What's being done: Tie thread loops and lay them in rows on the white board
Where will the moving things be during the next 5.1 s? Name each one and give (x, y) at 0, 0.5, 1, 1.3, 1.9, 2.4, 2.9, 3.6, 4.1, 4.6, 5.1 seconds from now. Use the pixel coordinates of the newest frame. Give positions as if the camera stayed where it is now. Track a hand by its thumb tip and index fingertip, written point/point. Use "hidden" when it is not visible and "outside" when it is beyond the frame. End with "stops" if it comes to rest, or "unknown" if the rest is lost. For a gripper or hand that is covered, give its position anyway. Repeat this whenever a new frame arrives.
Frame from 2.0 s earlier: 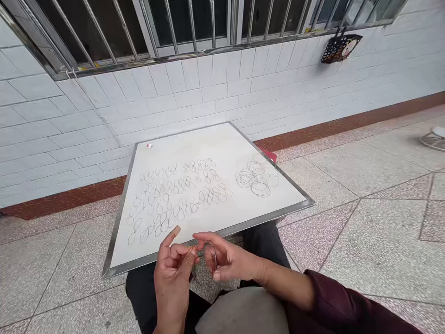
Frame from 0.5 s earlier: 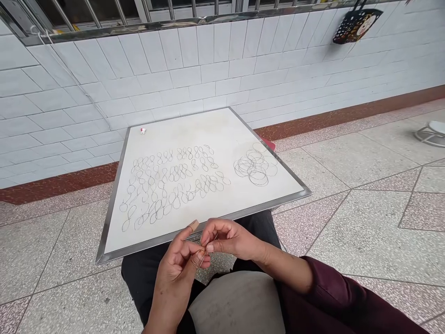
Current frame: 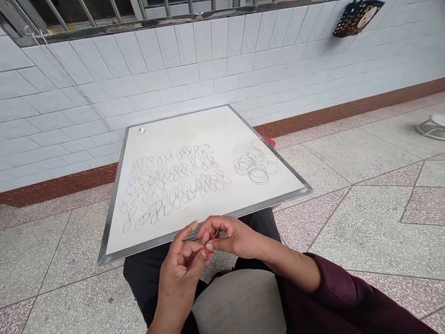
thin thread loop: (208, 244) (207, 242) (206, 241) (205, 239) (205, 236) (191, 234) (190, 238) (191, 239) (193, 238) stops
left hand: (206, 246)/(195, 225) (205, 242)/(194, 224) (202, 243)/(187, 224) (201, 243)/(187, 224) (205, 237)/(195, 223) (189, 234)/(174, 221) (186, 238)/(167, 223) (186, 236)/(170, 222) (189, 236)/(177, 221) (190, 237)/(178, 220) (195, 238)/(176, 220)
right hand: (204, 251)/(199, 240) (204, 248)/(197, 237) (205, 243)/(200, 224) (205, 243)/(201, 226) (205, 238)/(202, 225) (196, 247)/(197, 230) (194, 243)/(198, 249) (193, 247)/(198, 247) (197, 240)/(198, 243) (196, 243)/(199, 246) (198, 237)/(197, 238)

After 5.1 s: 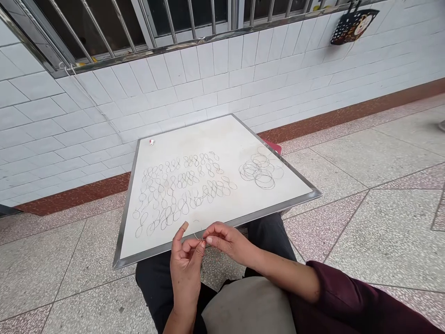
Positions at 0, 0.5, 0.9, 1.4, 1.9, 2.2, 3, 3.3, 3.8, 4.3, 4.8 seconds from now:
left hand: (203, 240)/(186, 223) (211, 244)/(192, 224) (210, 242)/(189, 223) (211, 243)/(195, 223) (210, 243)/(199, 226) (210, 242)/(196, 227) (211, 243)/(201, 227) (207, 239)/(195, 228) (207, 242)/(198, 229) (208, 243)/(198, 229) (198, 241)/(188, 230)
right hand: (206, 239)/(205, 241) (205, 242)/(209, 243) (207, 239)/(210, 242) (208, 234)/(210, 237) (209, 236)/(210, 236) (207, 236)/(209, 238) (208, 236)/(209, 239) (207, 233)/(207, 237) (207, 237)/(205, 238) (207, 233)/(204, 238) (204, 249)/(206, 238)

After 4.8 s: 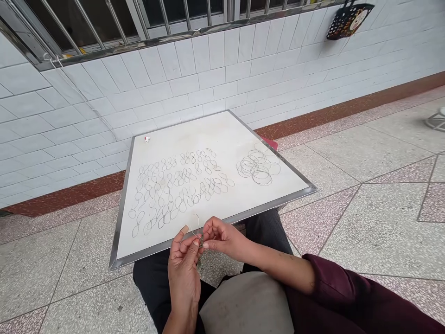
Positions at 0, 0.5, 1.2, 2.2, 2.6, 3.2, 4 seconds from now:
thin thread loop: (199, 237) (198, 240) (199, 240) (205, 239) (208, 242) (213, 249) (209, 252)
left hand: (196, 239)/(185, 229) (198, 241)/(185, 228) (197, 241)/(182, 225) (206, 240)/(188, 222) (204, 241)/(187, 224) (210, 246)/(192, 229) (209, 254)/(191, 236)
right hand: (202, 247)/(204, 236) (203, 244)/(204, 245) (204, 243)/(204, 248) (208, 236)/(208, 239) (211, 242)/(212, 244) (216, 248)/(218, 252) (216, 255)/(211, 258)

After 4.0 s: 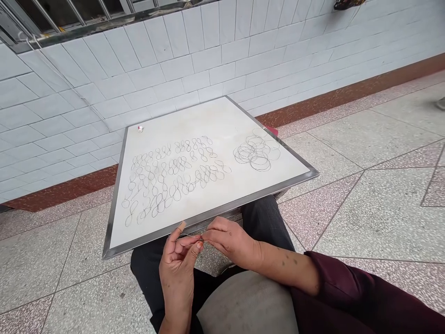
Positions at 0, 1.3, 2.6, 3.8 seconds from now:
thin thread loop: (200, 239) (200, 234) (203, 235) (203, 230)
left hand: (199, 240)/(182, 224) (199, 231)/(185, 221) (205, 230)/(183, 216) (206, 227)/(191, 217)
right hand: (207, 241)/(202, 245) (204, 238)/(204, 238) (208, 234)/(210, 238) (206, 235)/(203, 229)

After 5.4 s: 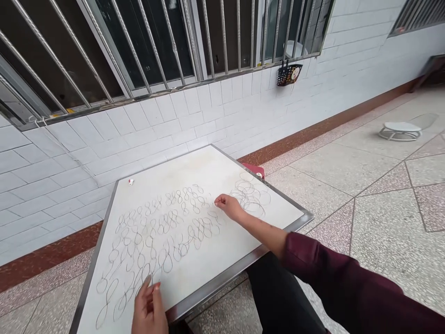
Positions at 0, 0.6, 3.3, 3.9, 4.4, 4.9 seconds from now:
thin thread loop: (215, 203) (204, 184) stops
thin thread loop: hidden hidden (251, 178) (256, 176) (234, 198) (199, 267)
right hand: (217, 204)/(215, 205) (205, 185)/(206, 183) (253, 172)/(255, 173) (260, 166)/(261, 169) (234, 201)/(234, 202) (207, 263)/(202, 259)

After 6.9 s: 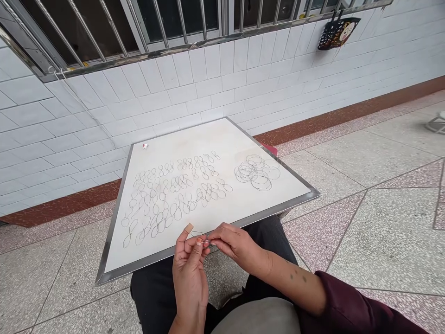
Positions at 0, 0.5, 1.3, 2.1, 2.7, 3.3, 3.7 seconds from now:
thin thread loop: (202, 236) (207, 238) (204, 225) (205, 224) (201, 226) (205, 235) (203, 242)
left hand: (200, 238)/(190, 226) (203, 239)/(191, 225) (198, 238)/(180, 224) (202, 238)/(191, 228) (195, 238)/(182, 230) (191, 239)/(178, 228) (188, 239)/(175, 229)
right hand: (213, 243)/(207, 241) (215, 241)/(211, 244) (211, 243)/(203, 243) (209, 241)/(205, 242) (207, 249)/(200, 246) (215, 228)/(215, 228) (216, 235)/(211, 235)

